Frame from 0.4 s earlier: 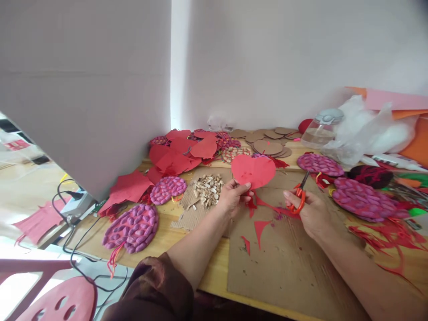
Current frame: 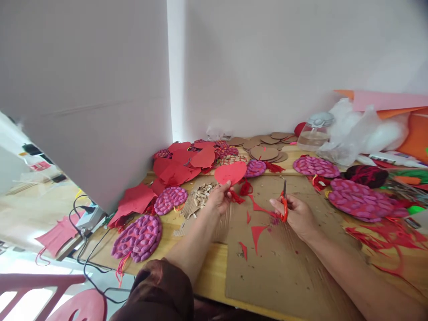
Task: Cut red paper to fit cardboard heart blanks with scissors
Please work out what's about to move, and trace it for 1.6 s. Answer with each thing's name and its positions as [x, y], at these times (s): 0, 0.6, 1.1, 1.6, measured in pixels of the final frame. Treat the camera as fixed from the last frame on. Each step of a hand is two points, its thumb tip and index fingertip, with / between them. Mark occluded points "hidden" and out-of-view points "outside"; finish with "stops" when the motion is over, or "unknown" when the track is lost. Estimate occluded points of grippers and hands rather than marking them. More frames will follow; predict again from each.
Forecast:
orange-handled scissors: [284, 202] [282, 203] [281, 200] [273, 201]
trimmed red paper-covered heart: [231, 172] [236, 159] stops
left hand: [235, 180]/[229, 183] [230, 157]/[230, 158] [232, 178]/[228, 176] [266, 225]/[267, 216]
right hand: [270, 201]/[277, 206] [268, 202]/[275, 205] [269, 199]/[272, 200] [267, 196]/[264, 199]

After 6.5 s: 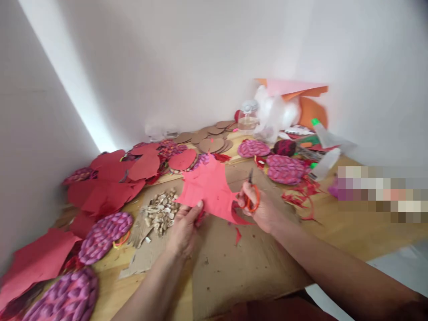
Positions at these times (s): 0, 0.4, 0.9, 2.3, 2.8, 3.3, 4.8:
orange-handled scissors: [251, 192] [234, 194] [239, 191] [236, 196] [240, 194] [243, 192] [239, 192]
cardboard heart with jagged red paper: [209, 188] [206, 191] [212, 193] [210, 205] [212, 201] [214, 198] [207, 198]
left hand: [203, 202]/[199, 203] [202, 204]/[203, 206] [207, 208]/[208, 214] [195, 207]/[192, 195] [183, 200]/[179, 196] [163, 195]/[177, 192] [187, 199]/[186, 205]
right hand: [242, 183]/[240, 197] [219, 199]/[223, 196] [224, 194]/[231, 194] [219, 203]/[230, 205] unknown

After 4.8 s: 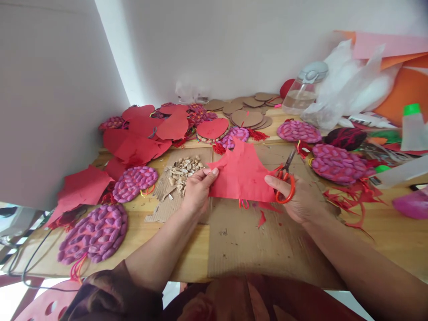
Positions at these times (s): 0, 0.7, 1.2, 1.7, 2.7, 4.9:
orange-handled scissors: [285, 177] [291, 172] [296, 171] [295, 173] [286, 176] [283, 168]
cardboard heart with jagged red paper: [242, 174] [247, 166] [250, 162] [254, 160] [253, 167] [235, 172]
left hand: [222, 170]/[217, 175] [225, 173]/[222, 178] [209, 162]/[213, 173] unknown
right hand: [265, 177]/[272, 183] [271, 170]/[273, 173] [276, 167]/[278, 173] [278, 165]/[277, 171] [272, 172]/[272, 175] [271, 165]/[273, 166]

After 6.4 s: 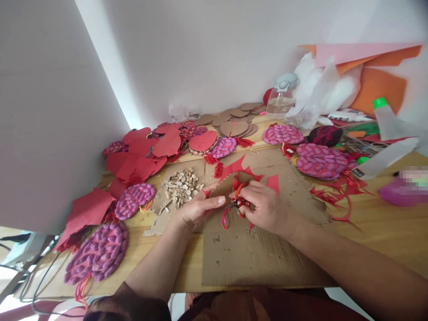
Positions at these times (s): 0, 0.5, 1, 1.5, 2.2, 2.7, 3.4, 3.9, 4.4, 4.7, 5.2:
orange-handled scissors: [235, 199] [230, 208] [246, 198] [244, 187] [244, 190] [248, 189] stops
cardboard heart with jagged red paper: [229, 183] [229, 183] [209, 173] [213, 175] [210, 174] [217, 179] [219, 180] [219, 179] [216, 178] [215, 176] [215, 175]
left hand: [223, 200]/[233, 186] [231, 191]/[226, 196] [205, 171]/[199, 167] [210, 175]/[203, 167] [208, 174]/[203, 169] [216, 180]/[208, 173] [220, 181]/[212, 172] [219, 181]/[212, 171] [216, 180]/[210, 172] [215, 178]/[206, 169] [213, 175]/[203, 161]
right hand: [243, 202]/[234, 201] [234, 208]/[228, 208] [235, 200]/[233, 197] [234, 194]/[239, 190] [236, 192]/[240, 200] [237, 188]/[247, 197] [237, 188]/[250, 195] [237, 189]/[248, 195] stops

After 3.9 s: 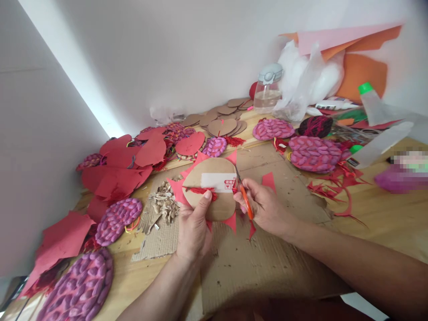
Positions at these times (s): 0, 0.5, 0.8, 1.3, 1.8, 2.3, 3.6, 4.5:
cardboard heart with jagged red paper: [210, 187] [207, 187] [206, 185] [205, 183] [205, 183] [204, 184] stops
left hand: [210, 190]/[202, 179] [206, 190]/[200, 180] [205, 188]/[194, 177] [203, 185]/[191, 169] [202, 185]/[189, 169] [199, 186]/[188, 170] [196, 186]/[186, 172] [196, 185]/[188, 175]

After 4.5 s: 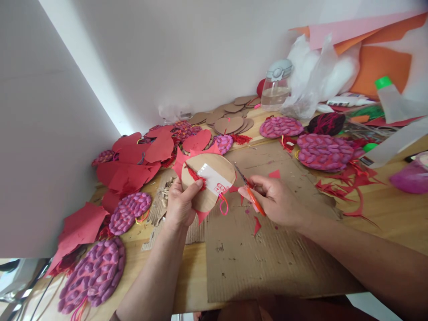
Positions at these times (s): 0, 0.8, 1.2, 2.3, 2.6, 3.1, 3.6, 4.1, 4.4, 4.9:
orange-handled scissors: [249, 190] [236, 198] [226, 204] [242, 185] stops

